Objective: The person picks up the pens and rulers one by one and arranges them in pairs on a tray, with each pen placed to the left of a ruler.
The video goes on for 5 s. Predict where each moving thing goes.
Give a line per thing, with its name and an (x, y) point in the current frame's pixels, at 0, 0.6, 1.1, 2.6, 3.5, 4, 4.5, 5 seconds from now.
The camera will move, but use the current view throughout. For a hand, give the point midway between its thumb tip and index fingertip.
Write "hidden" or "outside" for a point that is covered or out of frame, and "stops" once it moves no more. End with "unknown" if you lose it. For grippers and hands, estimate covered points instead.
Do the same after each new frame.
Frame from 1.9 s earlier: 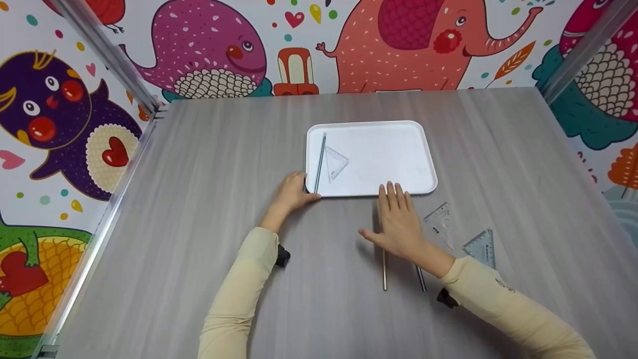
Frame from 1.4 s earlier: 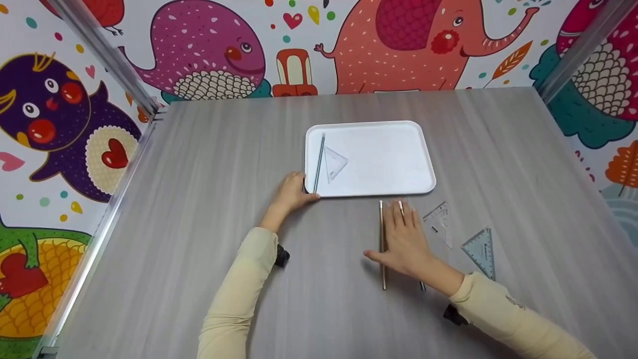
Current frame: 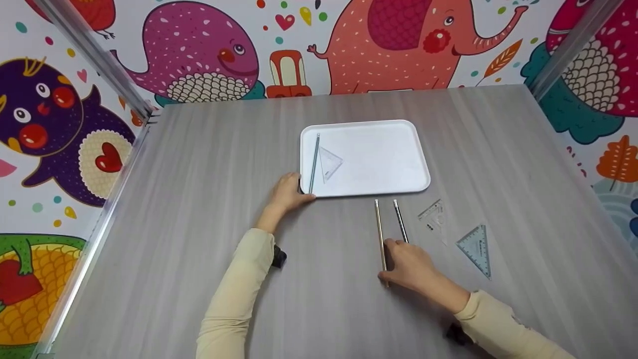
gold pencil: (382, 242) (382, 241) (385, 249) (369, 229) (367, 221) (365, 193) (359, 178) (355, 166)
right hand: (382, 265) (393, 272) (393, 279) (375, 259) (373, 250) (370, 219) (360, 202) (355, 188)

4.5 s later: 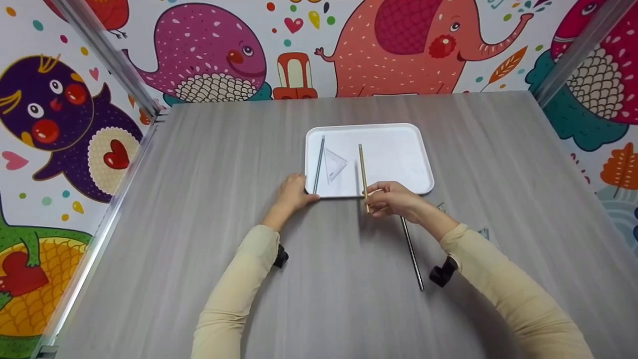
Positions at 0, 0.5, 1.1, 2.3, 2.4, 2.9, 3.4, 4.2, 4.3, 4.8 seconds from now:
gold pencil: (364, 178) (361, 167) (356, 161) stops
right hand: (364, 203) (359, 189) (355, 181) (355, 175) (355, 176) (355, 180) stops

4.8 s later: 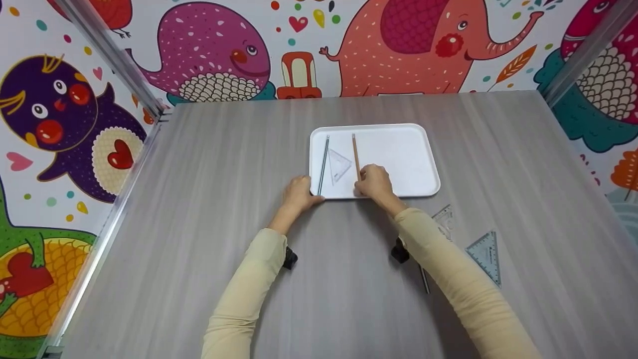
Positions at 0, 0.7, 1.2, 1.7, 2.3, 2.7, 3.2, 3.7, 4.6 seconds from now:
right hand: (360, 183) (362, 176) (367, 174) (369, 174) (383, 182) (403, 188) (435, 201) (449, 218) (452, 215)

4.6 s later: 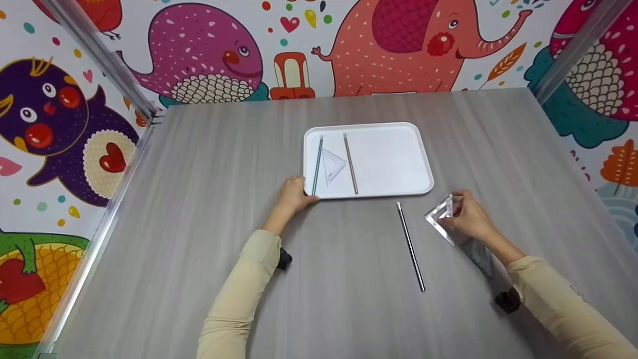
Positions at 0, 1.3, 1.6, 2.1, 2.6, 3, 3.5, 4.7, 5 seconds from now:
clear triangle ruler with black markings: (442, 217) (428, 208) (419, 201) (411, 192) (401, 183) (392, 174) (389, 168) (376, 157) (375, 158)
right hand: (446, 212) (433, 206) (426, 203) (417, 195) (406, 186) (399, 176) (394, 168) (385, 161) (382, 163)

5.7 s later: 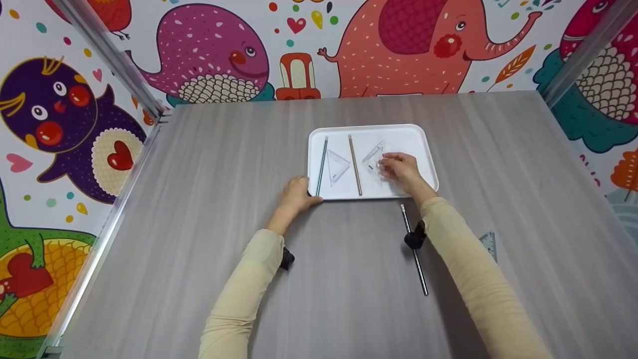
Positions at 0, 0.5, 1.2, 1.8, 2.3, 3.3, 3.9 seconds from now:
right hand: (382, 163) (378, 166) (382, 167) (389, 163) (397, 162) (392, 176) (403, 200)

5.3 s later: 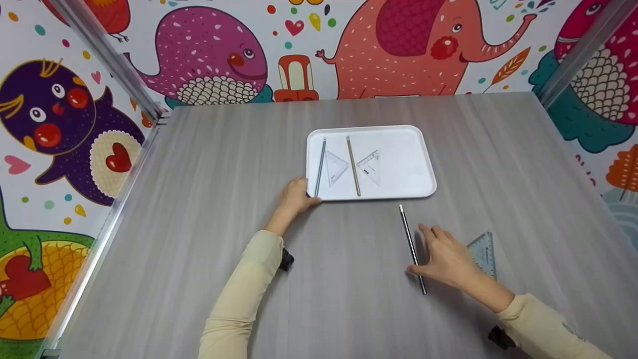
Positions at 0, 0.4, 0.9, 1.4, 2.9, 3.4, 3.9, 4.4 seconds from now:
black striped pencil: (413, 249) (415, 248) (414, 253) (412, 250) (414, 210) (414, 197) (408, 171) (410, 159)
right hand: (413, 252) (417, 264) (420, 272) (419, 272) (416, 230) (415, 216) (408, 192) (409, 179)

